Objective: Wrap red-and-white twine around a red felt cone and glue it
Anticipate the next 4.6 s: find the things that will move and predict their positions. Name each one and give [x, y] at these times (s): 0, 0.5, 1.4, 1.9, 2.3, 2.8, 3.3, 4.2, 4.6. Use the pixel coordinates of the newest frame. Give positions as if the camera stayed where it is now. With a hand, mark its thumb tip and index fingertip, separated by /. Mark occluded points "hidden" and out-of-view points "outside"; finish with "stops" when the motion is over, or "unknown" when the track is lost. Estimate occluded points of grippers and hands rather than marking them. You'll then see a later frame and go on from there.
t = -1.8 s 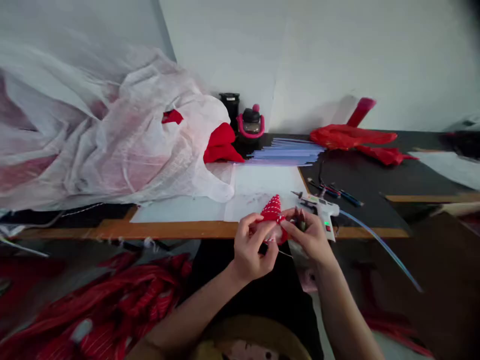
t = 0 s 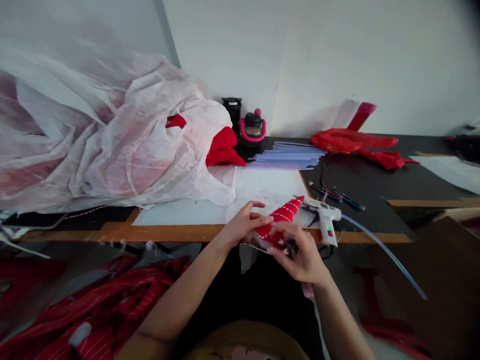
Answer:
red felt cone with twine stripes: [277, 222] [263, 219] [193, 235] [57, 336] hidden hidden hidden hidden hidden
red felt cone: hidden hidden hidden hidden hidden hidden [240, 171] [224, 223] [222, 212]
white hot glue gun: [324, 212] [324, 212] [324, 212] [324, 212] [324, 212] [324, 212] [323, 213] [289, 186] [286, 185]
red-and-white twine: [259, 249] [272, 255] [231, 272] [148, 342] [152, 314] [157, 279] [154, 229] [167, 230] [158, 216]
small dark thread snips: [291, 246] [272, 238] [238, 224] [184, 266] [220, 247] [258, 226] [334, 226] [305, 206] [306, 203]
left hand: [272, 216]/[265, 207] [265, 219]/[255, 208] [178, 246]/[178, 219] outside unknown
right hand: [277, 248]/[275, 227] [280, 220]/[271, 217] [214, 238]/[212, 219] [164, 289]/[151, 269] unknown

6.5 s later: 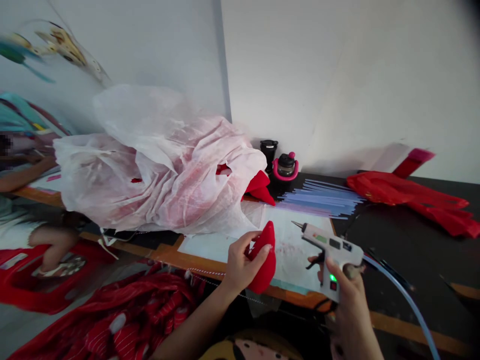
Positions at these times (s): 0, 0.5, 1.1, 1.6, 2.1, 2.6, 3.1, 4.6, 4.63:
red felt cone: [263, 260] [267, 260] [276, 260] [277, 265] [277, 269] [274, 276] [295, 297] [284, 288] [284, 290]
red-and-white twine: [209, 272] [211, 272] [206, 271] [218, 261] [219, 259] [214, 265] [212, 266] [266, 249] [262, 250]
small dark thread snips: [354, 270] [325, 267] [294, 265] hidden hidden hidden [316, 268] [312, 274] [309, 273]
left hand: [267, 245]/[266, 237] [271, 245]/[262, 235] [252, 238]/[258, 239] [271, 239]/[272, 233] [273, 242]/[276, 236] [278, 247]/[275, 230] [276, 250]/[282, 251] [244, 260]/[244, 253] [238, 261]/[241, 258]
right hand: [323, 259]/[322, 259] [315, 259]/[320, 258] [278, 258]/[291, 241] [278, 267]/[287, 240] [281, 275]/[278, 241] [280, 275]/[285, 242] [306, 275]/[296, 241] [292, 277]/[297, 242] [293, 278]/[297, 241]

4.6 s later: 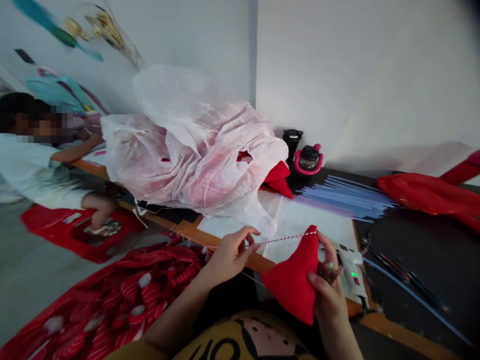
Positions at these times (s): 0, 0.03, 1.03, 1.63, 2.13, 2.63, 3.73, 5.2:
red felt cone: [297, 278] [297, 280] [282, 269] [294, 287] [337, 304] [288, 296] [283, 250] outside
red-and-white twine: [281, 238] [278, 239] [291, 239] [299, 236] [317, 246] [306, 252] [323, 246] outside
small dark thread snips: [329, 270] [325, 268] [307, 275] [331, 277] hidden hidden [352, 257] hidden
left hand: [259, 245]/[259, 238] [253, 245]/[255, 243] [283, 238]/[288, 241] [289, 236]/[292, 237] [306, 253]/[306, 259] [303, 255]/[290, 265] [307, 265]/[304, 278] outside
right hand: [307, 269]/[315, 236] [308, 270]/[315, 236] [286, 272]/[301, 237] [314, 281]/[309, 237] [349, 284]/[311, 283] [301, 281]/[287, 253] [317, 250]/[320, 241] outside

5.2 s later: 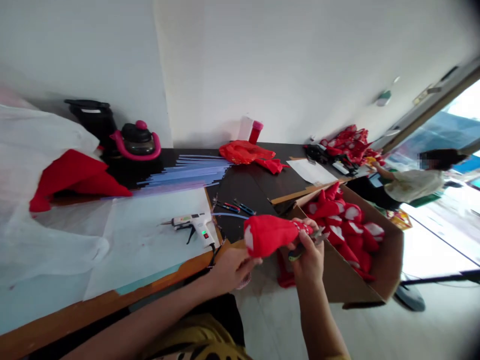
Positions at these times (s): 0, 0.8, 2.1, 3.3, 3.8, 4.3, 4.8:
red felt cone: [271, 234] [308, 261] [328, 262] [324, 293] [322, 296] [342, 240] [335, 251]
red-and-white twine: [300, 228] [297, 230] [342, 269] [308, 242] [304, 253] [309, 267] [320, 251]
small dark thread snips: [313, 239] [352, 275] [369, 278] [389, 302] [390, 296] [367, 275] [377, 280]
left hand: [263, 266]/[259, 276] [281, 205]/[277, 209] [303, 286]/[295, 294] [298, 209]/[295, 213] [295, 223]/[290, 226] [291, 286]/[291, 292] [302, 251]/[298, 254]
right hand: [299, 229]/[301, 227] [330, 266]/[336, 264] [363, 268]/[361, 267] [358, 301]/[364, 294] [364, 304]/[366, 298] [369, 258]/[367, 261] [354, 260]/[362, 263]

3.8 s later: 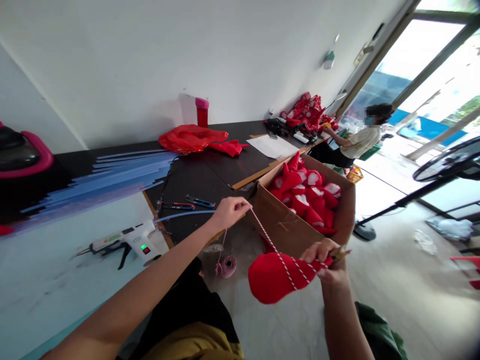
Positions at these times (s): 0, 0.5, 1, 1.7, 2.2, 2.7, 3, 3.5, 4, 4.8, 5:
red felt cone: [281, 275] [300, 210] [296, 222] [287, 263] [293, 262] [299, 210] [292, 215] [272, 243] [252, 240] outside outside
red-and-white twine: [266, 234] [276, 245] [271, 232] [267, 222] [283, 242] [267, 251] [266, 248] [255, 227] [227, 233] outside outside
small dark thread snips: [337, 255] [323, 237] [332, 238] [343, 260] [333, 245] [316, 238] [317, 238] [318, 243] [298, 226] outside outside
left hand: [252, 206]/[250, 210] [259, 269]/[262, 273] [251, 239]/[251, 242] [259, 195]/[258, 199] [271, 235]/[267, 244] [249, 285]/[253, 282] [252, 275]/[248, 275] [252, 213]/[252, 217] [222, 248]/[230, 223] outside outside
right hand: [317, 271]/[320, 262] [323, 220]/[322, 224] [312, 225]/[320, 226] [316, 265]/[324, 260] [324, 254]/[322, 248] [317, 220]/[316, 222] [310, 221]/[314, 225] [294, 241]/[302, 239] [282, 225]/[288, 221] outside outside

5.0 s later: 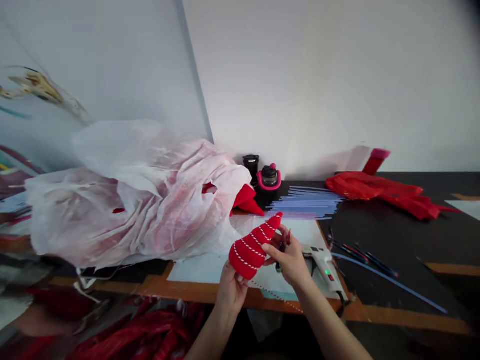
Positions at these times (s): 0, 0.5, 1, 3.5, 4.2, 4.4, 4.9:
red felt cone: [253, 247] [251, 248] [243, 260] [251, 268] [252, 265] stops
white hot glue gun: [319, 260] [319, 260] [319, 260] [299, 291] [297, 293] [295, 294] [288, 283]
red-and-white twine: [271, 293] [270, 298] [262, 305] hidden hidden hidden hidden
small dark thread snips: [285, 241] [282, 239] [277, 272] [322, 318] hidden hidden hidden
left hand: [242, 256]/[240, 262] [239, 258]/[240, 260] [232, 275]/[236, 269] [244, 281]/[251, 274] [248, 283]/[255, 277] [248, 284]/[255, 278] [250, 286]/[256, 287]
right hand: [263, 245]/[268, 226] [263, 236]/[262, 231] [259, 270]/[259, 255] [298, 305]/[299, 318] [292, 314]/[292, 314] [293, 316]/[290, 311] [286, 300]/[283, 294]

